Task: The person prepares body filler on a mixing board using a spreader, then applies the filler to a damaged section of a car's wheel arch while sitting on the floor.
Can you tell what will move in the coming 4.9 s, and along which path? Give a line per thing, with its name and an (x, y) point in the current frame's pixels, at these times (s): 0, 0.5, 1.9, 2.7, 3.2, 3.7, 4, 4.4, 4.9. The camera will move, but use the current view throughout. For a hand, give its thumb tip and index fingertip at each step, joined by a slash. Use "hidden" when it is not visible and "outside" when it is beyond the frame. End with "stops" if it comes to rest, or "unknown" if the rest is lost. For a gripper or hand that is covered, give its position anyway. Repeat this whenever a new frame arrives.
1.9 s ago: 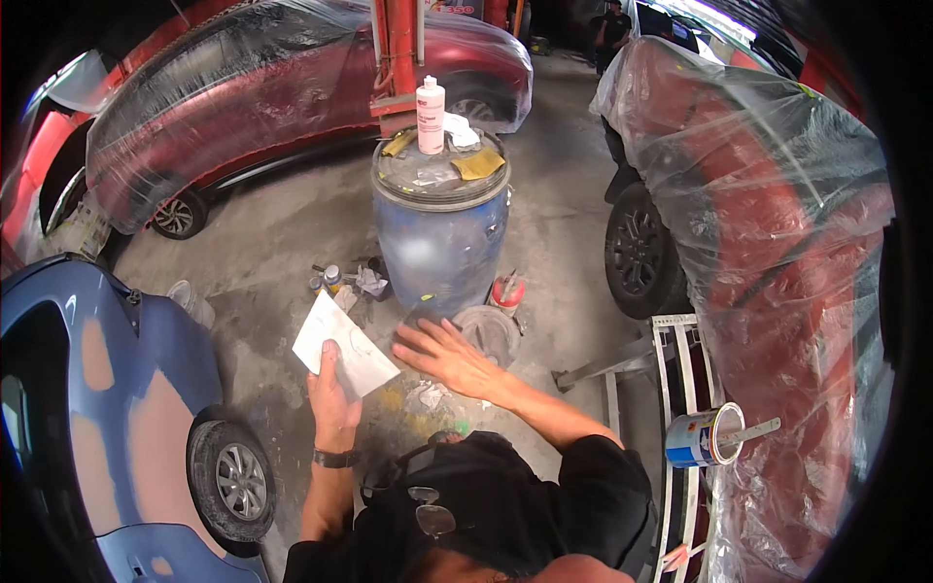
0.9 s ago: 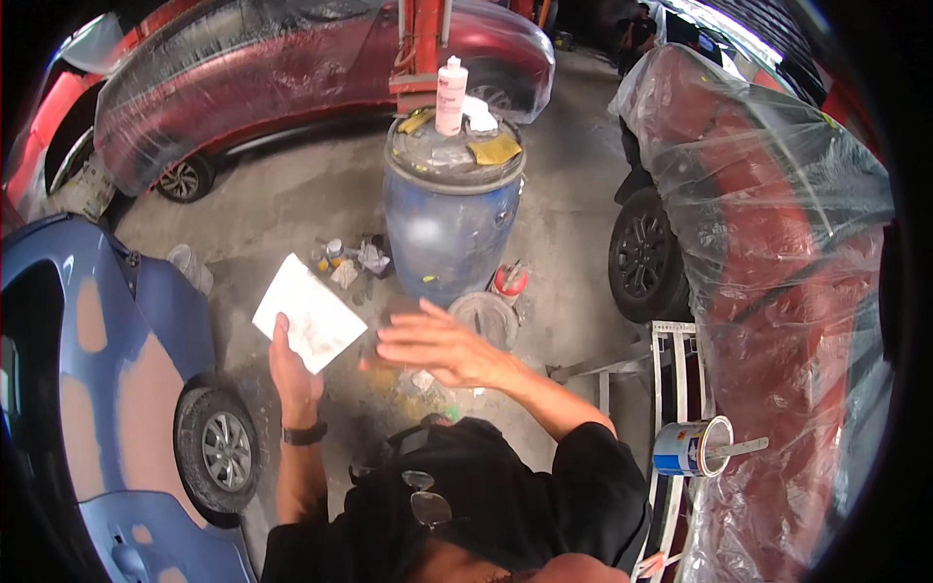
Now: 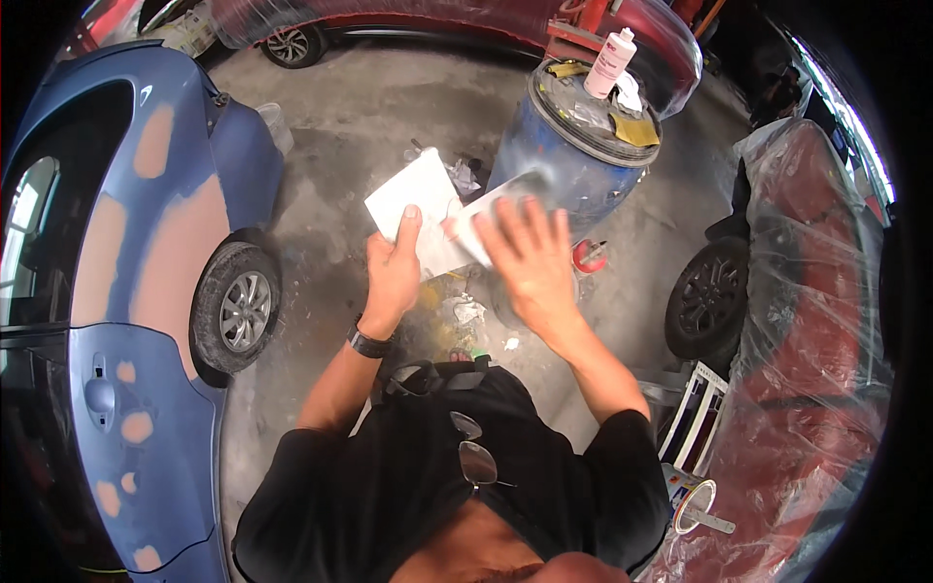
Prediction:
metal mixing plate with pink filler: (421, 213) (437, 224) (398, 209) (418, 230) (428, 233) (410, 245) (312, 221) (220, 244) (186, 278)
flat metal filler spreader: (503, 213) (492, 231) (487, 262) (475, 248) (499, 249) (469, 230) (406, 279) (244, 214) (208, 224)
left hand: (407, 211)/(428, 214) (418, 216)/(435, 210) (378, 206)/(390, 192) (412, 226)/(418, 222) (415, 222)/(434, 226) (394, 239)/(406, 243) (293, 229)/(308, 227) (203, 247)/(217, 233) (176, 277)/(195, 272)
right hand: (516, 258)/(487, 216) (503, 267)/(484, 226) (511, 277)/(504, 254) (498, 276)/(480, 248) (512, 268)/(493, 238) (473, 269)/(444, 246) (435, 303)/(396, 303) (286, 249)/(236, 239) (233, 246)/(199, 251)

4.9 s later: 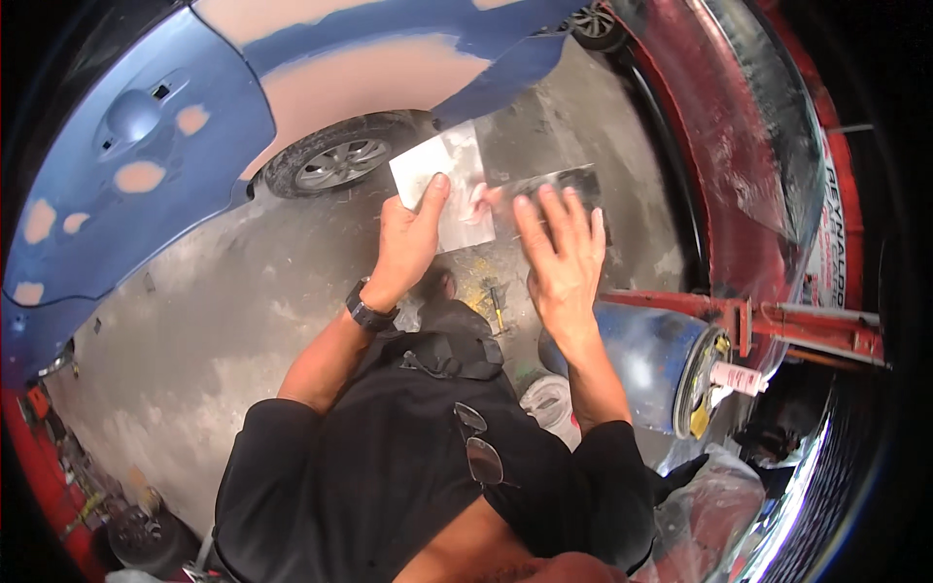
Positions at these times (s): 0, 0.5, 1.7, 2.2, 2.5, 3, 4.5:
metal mixing plate with pink filler: (443, 189) (430, 163) (381, 225) (335, 224) (315, 222) (316, 226) (301, 219)
flat metal filler spreader: (545, 204) (505, 174) (360, 204) (362, 209) (348, 205) (335, 201) (330, 174)
left hand: (438, 176)/(455, 193) (422, 152)/(434, 157) (356, 235)/(367, 224) (320, 228)/(333, 223) (306, 223)/(315, 223) (308, 225)/(315, 221) (295, 224)/(297, 217)
right hand: (531, 252)/(507, 209) (514, 198)/(487, 171) (372, 208)/(359, 191) (365, 211)/(355, 207) (353, 203)/(346, 197) (341, 201)/(330, 200) (347, 183)/(329, 185)

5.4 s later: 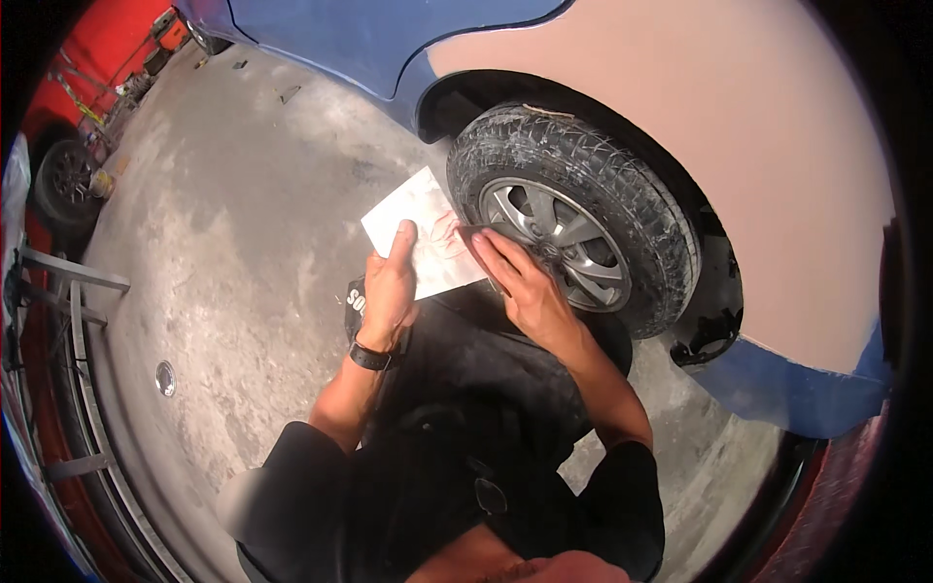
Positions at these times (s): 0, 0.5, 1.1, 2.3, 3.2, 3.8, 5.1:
metal mixing plate with pink filler: (426, 235) (473, 309) (456, 289) (466, 269) (464, 277) (453, 267) (463, 261)
flat metal filler spreader: (484, 254) (537, 294) (518, 277) (526, 312) (504, 305) (519, 291) (538, 267)
left hand: (406, 221)/(422, 218) (459, 297)/(474, 290) (443, 278)/(456, 272) (448, 265)/(456, 265) (459, 270)/(461, 295) (440, 254)/(461, 253) (448, 250)/(462, 236)
right hand: (519, 276)/(488, 241) (567, 330)/(578, 320) (543, 492)/(533, 499) (535, 324)/(533, 296) (506, 338)/(482, 315) (523, 312)/(508, 285) (526, 310)/(516, 278)

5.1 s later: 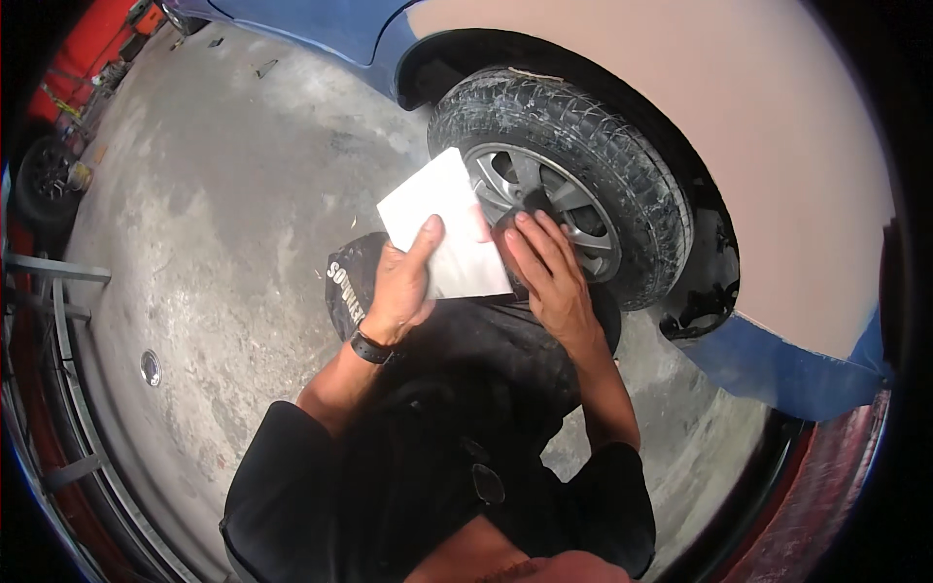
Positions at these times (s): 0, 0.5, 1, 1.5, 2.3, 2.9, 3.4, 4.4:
metal mixing plate with pink filler: (445, 230) (447, 250) (437, 246) (426, 236) (415, 224) (372, 208) (342, 232) hidden
flat metal filler spreader: (525, 236) (540, 270) (501, 260) (500, 263) (520, 259) (475, 274) (416, 164) (444, 138)
left hand: (428, 218)/(444, 203) (432, 240)/(439, 225) (421, 231)/(443, 232) (416, 236)/(418, 263) (396, 214)/(408, 207) (350, 203)/(359, 192) (340, 187)/(353, 183) (348, 220)/(352, 210)
right hand: (513, 281)/(502, 247) (558, 247)/(555, 244) (512, 278)/(500, 256) (475, 305)/(457, 276) (520, 286)/(506, 256) (481, 301)/(454, 279) (433, 174)/(423, 158) (441, 140)/(443, 168)

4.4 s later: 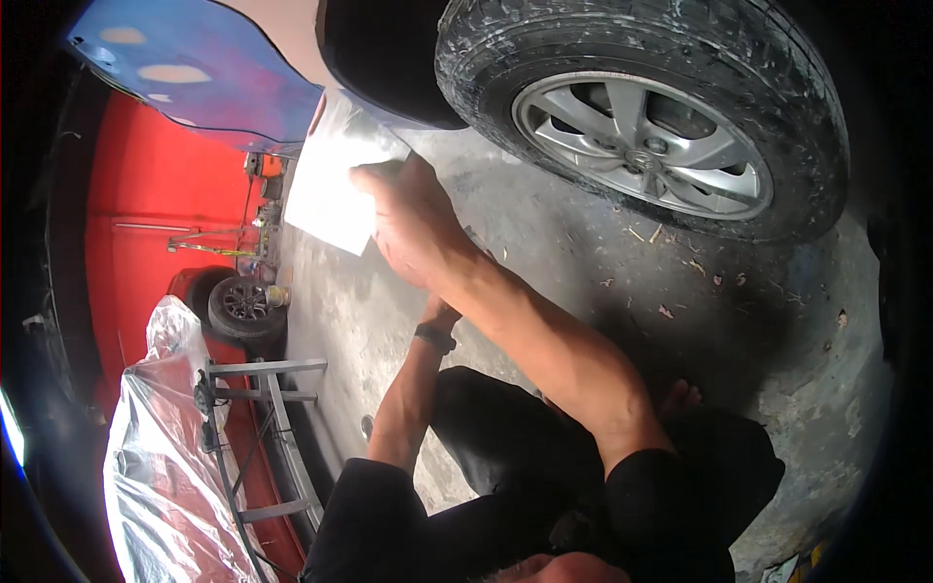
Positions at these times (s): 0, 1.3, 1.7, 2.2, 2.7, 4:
flat metal filler spreader: (343, 172) (357, 179) (339, 116) (307, 92) (333, 89) (309, 79)
left hand: (459, 260)/(465, 248) (477, 267)/(487, 255) (458, 295)/(459, 277) (425, 288)/(434, 276) (422, 283)/(443, 272) (421, 276)/(439, 269)
right hand: (349, 173)/(363, 197) (364, 175)/(362, 170) (333, 132)/(337, 114) (299, 97)/(311, 73) (322, 99)/(323, 97) (298, 86)/(297, 86)

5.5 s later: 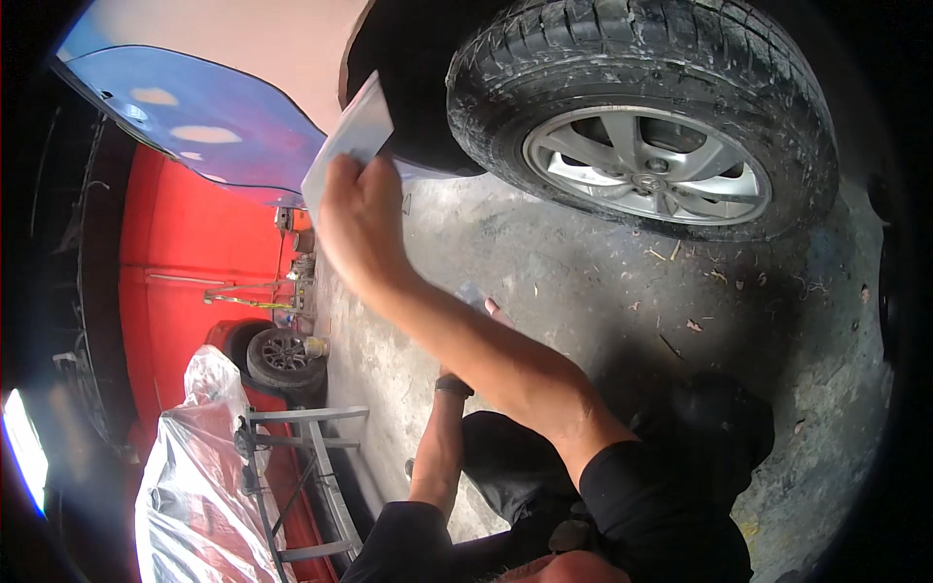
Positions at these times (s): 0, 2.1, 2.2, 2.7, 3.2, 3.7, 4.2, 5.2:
metal mixing plate with pink filler: (478, 306) (375, 297) (361, 297) (360, 307) (431, 329) (453, 323) (460, 322) (472, 325)
flat metal filler spreader: (347, 146) (475, 246) (461, 266) (434, 274) (397, 178) (343, 131) (346, 128) (335, 140)
left hand: (473, 308)/(487, 309) (364, 309)/(368, 292) (344, 310)/(351, 294) (353, 317)/(354, 304) (422, 332)/(430, 331) (454, 337)/(461, 334) (453, 332)/(465, 329) (465, 329)/(488, 326)
right hand: (340, 150)/(337, 152) (513, 258)/(462, 245) (488, 277)/(445, 266) (453, 301)/(419, 290) (402, 194)/(399, 204) (329, 158)/(351, 114) (328, 146)/(332, 139) (298, 184)/(327, 133)

